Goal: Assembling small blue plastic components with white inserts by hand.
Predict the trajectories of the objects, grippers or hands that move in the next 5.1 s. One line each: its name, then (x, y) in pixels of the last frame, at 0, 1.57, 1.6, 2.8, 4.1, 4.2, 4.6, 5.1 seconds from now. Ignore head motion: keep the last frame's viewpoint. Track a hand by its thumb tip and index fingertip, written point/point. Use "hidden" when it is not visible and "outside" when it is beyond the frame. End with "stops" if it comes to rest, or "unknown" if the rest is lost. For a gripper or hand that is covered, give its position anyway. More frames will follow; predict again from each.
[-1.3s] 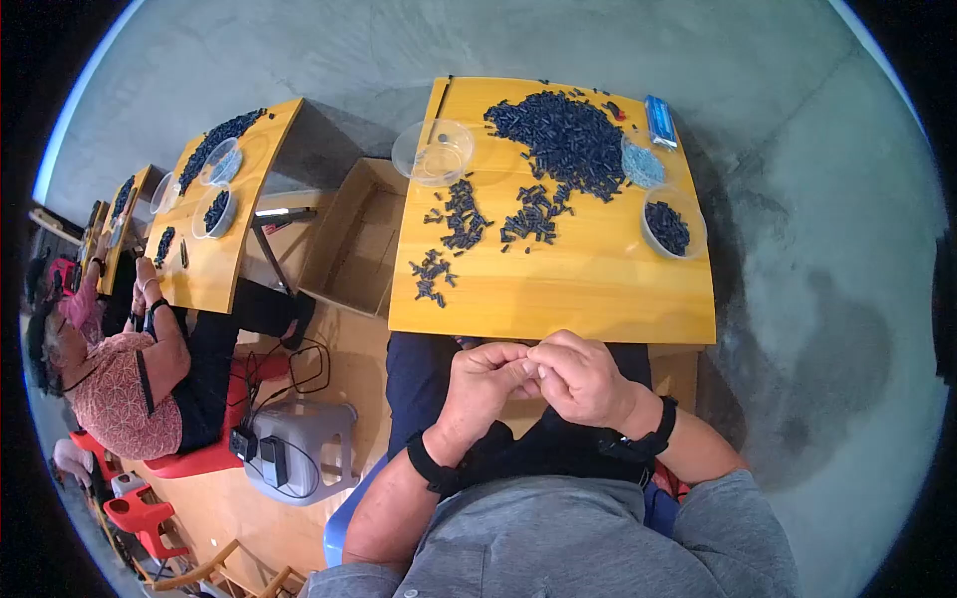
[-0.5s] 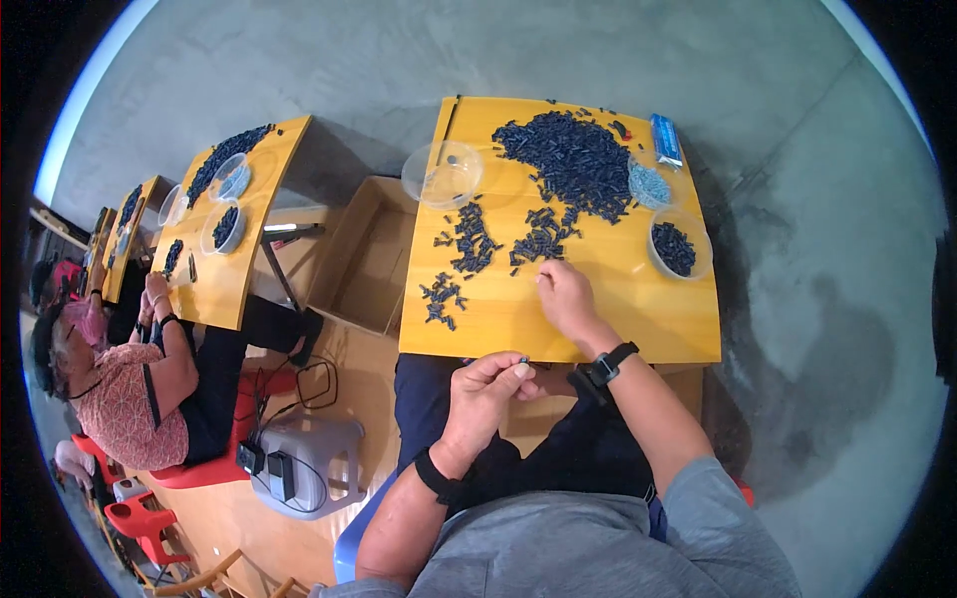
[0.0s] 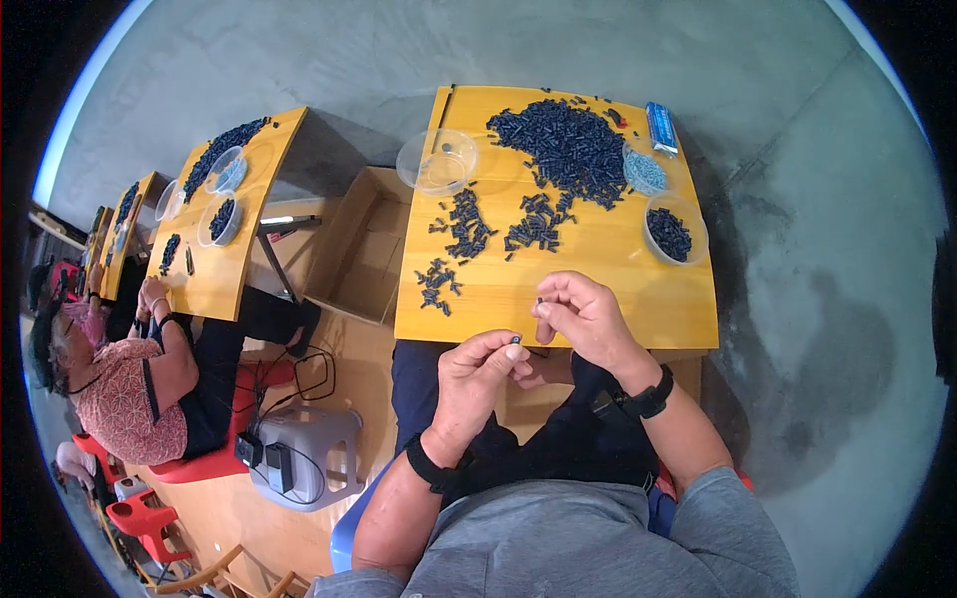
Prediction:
small dark blue plastic housing: (516, 339) (529, 361) (529, 361) (534, 350) hidden hidden hidden (533, 370)
small dark blue plastic plug: (540, 302) (533, 357) (533, 358) (538, 344) hidden hidden hidden hidden
left hand: (514, 348)/(520, 337) (525, 369)/(536, 360) (526, 370)/(538, 361) (530, 360)/(540, 353) (543, 372)/(553, 371) (542, 371)/(553, 365) (534, 374)/(547, 367) (529, 377)/(539, 372)
right hand: (546, 304)/(536, 298) (545, 347)/(534, 354) (546, 349)/(534, 355) (546, 324)/(535, 331) (532, 336)/(553, 388) (530, 339)/(551, 388) (528, 349)/(541, 391) (539, 344)/(537, 394)

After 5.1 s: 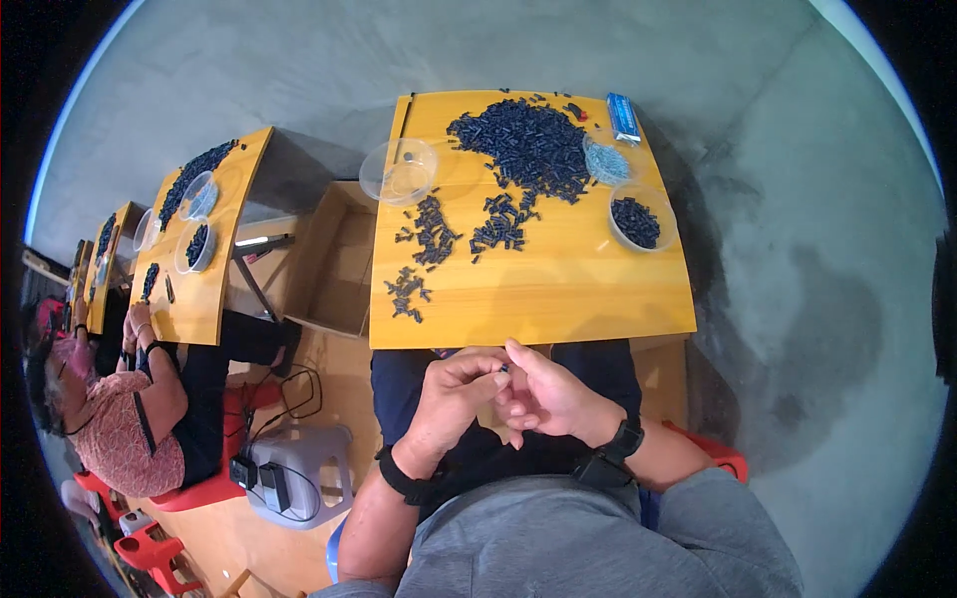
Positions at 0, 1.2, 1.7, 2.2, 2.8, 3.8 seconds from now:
left hand: (500, 376)/(510, 370) (453, 375)/(454, 369) (453, 410)/(452, 402) (468, 420)/(465, 411) (448, 425)/(446, 416) (446, 422)/(443, 411)
right hand: (507, 344)/(510, 393) (544, 304)/(516, 282) (685, 535)/(482, 529) (597, 545)/(415, 538) (692, 552)/(529, 523) (747, 532)/(614, 510)

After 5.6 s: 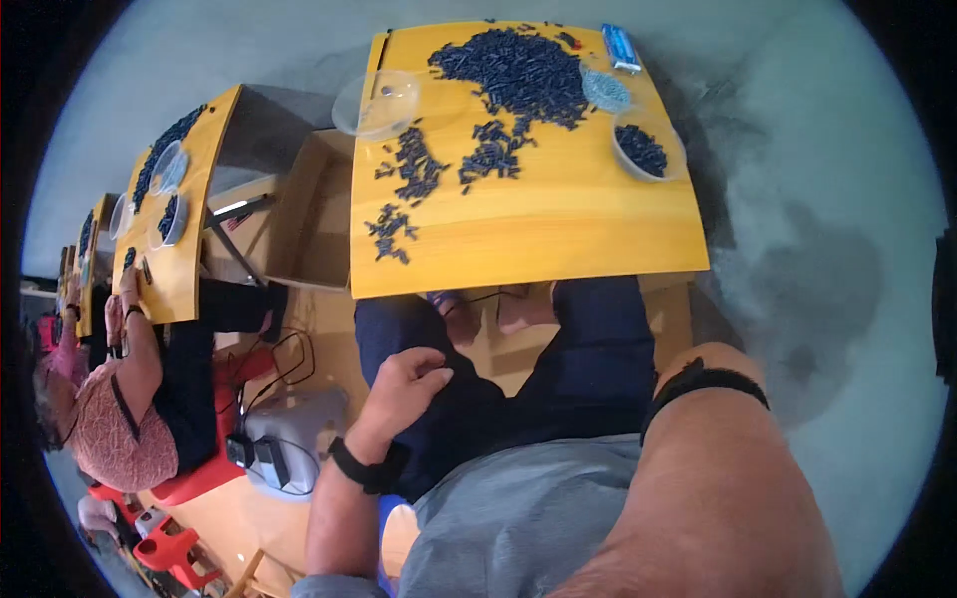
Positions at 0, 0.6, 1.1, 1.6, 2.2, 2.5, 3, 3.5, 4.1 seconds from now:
small dark blue plastic housing: hidden hidden hidden hidden (519, 200) (502, 217) (479, 237) stops
left hand: (452, 372)/(448, 359) (453, 359)/(454, 346) (485, 300)/(486, 290) (505, 259)/(503, 257) (516, 224)/(516, 211) (509, 229)/(512, 215) (481, 243)/(486, 237) stops
right hand: (764, 484)/(662, 512) (556, 220)/(557, 222) (546, 176)/(544, 174) (532, 176)/(533, 171) (530, 203)/(525, 205) (514, 225)/(511, 220) (504, 246)/(505, 241) (578, 144)/(579, 145) (572, 134)/(577, 138)

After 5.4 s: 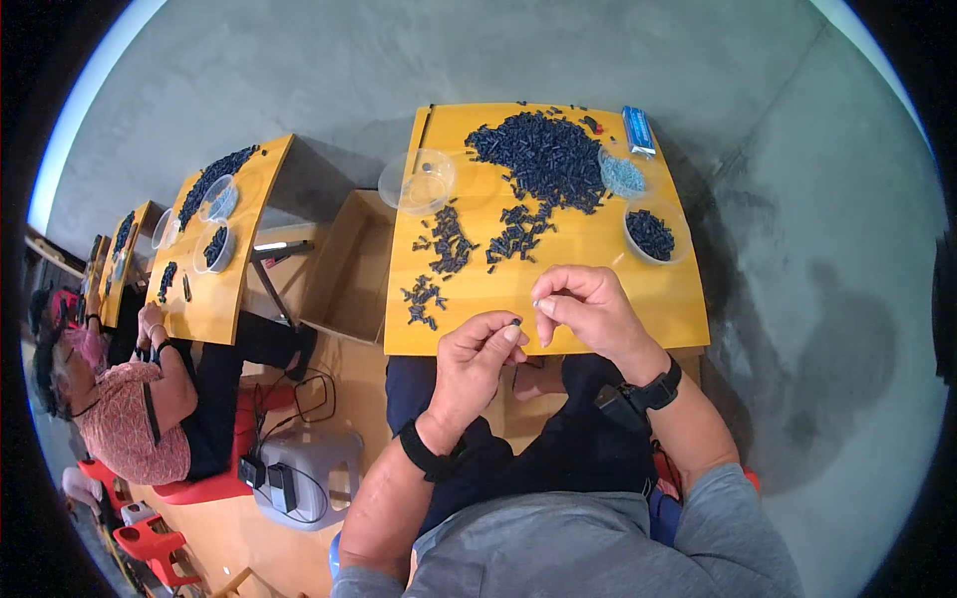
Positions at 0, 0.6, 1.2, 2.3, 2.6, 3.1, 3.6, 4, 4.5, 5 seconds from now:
small dark blue plastic housing: (516, 321) (517, 332) (516, 335) (512, 338) (512, 346) (513, 359) (509, 351) (498, 343) (495, 342) (500, 348)
tiny light blue insert: (535, 303) (524, 331) (521, 334) (515, 338) hidden hidden hidden hidden hidden hidden
small dark blue plastic plug: hidden hidden hidden hidden hidden hidden hidden hidden (520, 293) (507, 339)
left hand: (511, 328)/(518, 321) (512, 341)/(523, 330) (513, 346)/(520, 337) (511, 346)/(519, 341) (514, 353)/(523, 352) (510, 365)/(517, 364) (505, 359)/(512, 356) (494, 350)/(502, 346) (491, 352)/(498, 343) (497, 360)/(506, 350)
right hand: (545, 301)/(536, 303) (538, 330)/(526, 326) (538, 332)/(523, 334) (529, 341)/(523, 338) (532, 354)/(523, 349) (520, 280)/(515, 272) (504, 275)/(502, 273) (514, 274)/(508, 268) (528, 294)/(522, 293) (518, 342)/(505, 334)

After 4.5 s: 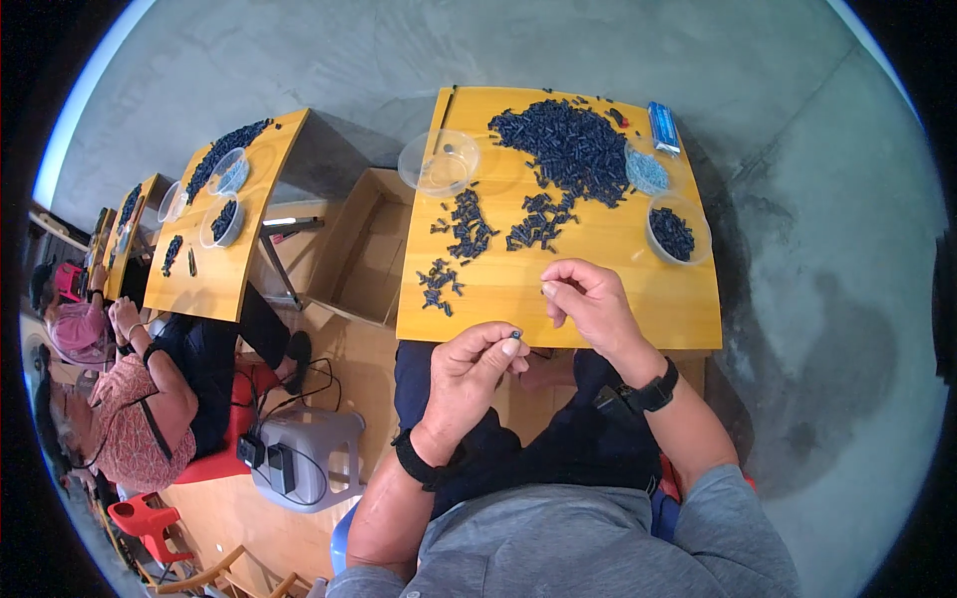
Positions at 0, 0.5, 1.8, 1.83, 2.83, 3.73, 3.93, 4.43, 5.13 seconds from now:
small dark blue plastic plug: (543, 284) (531, 332) hidden hidden (536, 329) hidden hidden hidden hidden
left hand: (511, 344)/(519, 334) (518, 352)/(528, 343) (521, 353)/(530, 347) (522, 353)/(531, 348) (525, 347)/(535, 337) (546, 372)/(558, 378) (542, 373)/(555, 372) (526, 368)/(541, 366) (515, 338)/(513, 328)
right hand: (550, 286)/(544, 284) (542, 336)/(529, 326) (537, 337)/(530, 334) (537, 337)/(531, 334) (563, 321)/(547, 337) (549, 335)/(560, 393) (536, 339)/(549, 392) (529, 334)/(543, 383) (667, 224)/(677, 232)

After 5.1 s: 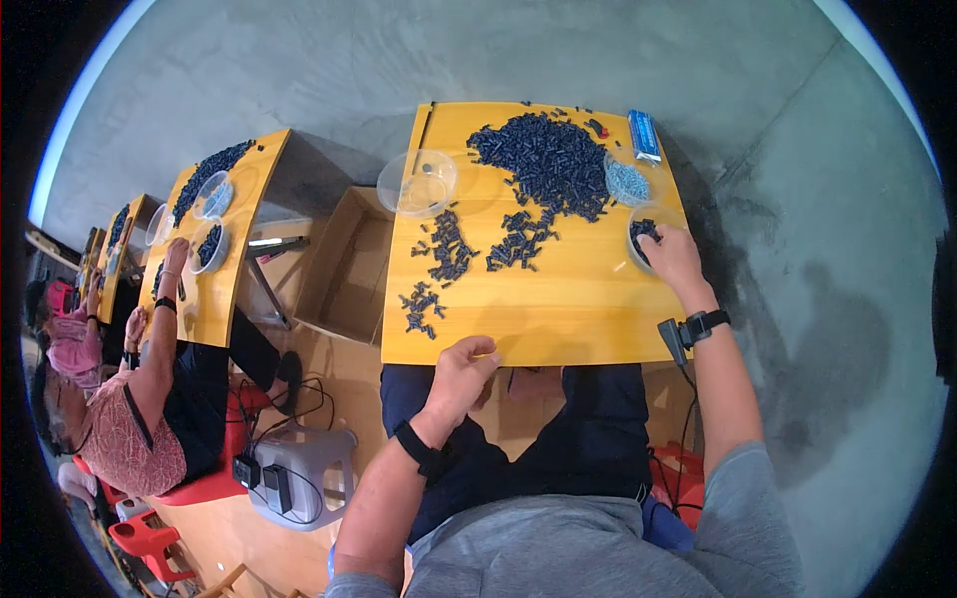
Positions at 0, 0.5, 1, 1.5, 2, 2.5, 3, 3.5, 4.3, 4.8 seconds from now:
small dark blue plastic housing: hidden hidden hidden (499, 304) hidden hidden hidden hidden (513, 355) (513, 366)
left hand: (497, 358)/(496, 348) (489, 356)/(490, 349) (485, 348)/(486, 342) (491, 318)/(499, 305) (495, 322)/(502, 317) (505, 344)/(506, 360) (509, 378)/(512, 386) (516, 392)/(518, 395) (515, 362)/(521, 358) (517, 375)/(526, 373)
right hand: (647, 236)/(658, 243) (524, 263)/(537, 264) (523, 260)/(529, 262) (506, 309)/(504, 304) (508, 325)/(503, 323) (514, 345)/(503, 347) (576, 232)/(576, 234) (571, 217)/(574, 219) (560, 280)/(552, 280) (542, 338)/(529, 336)

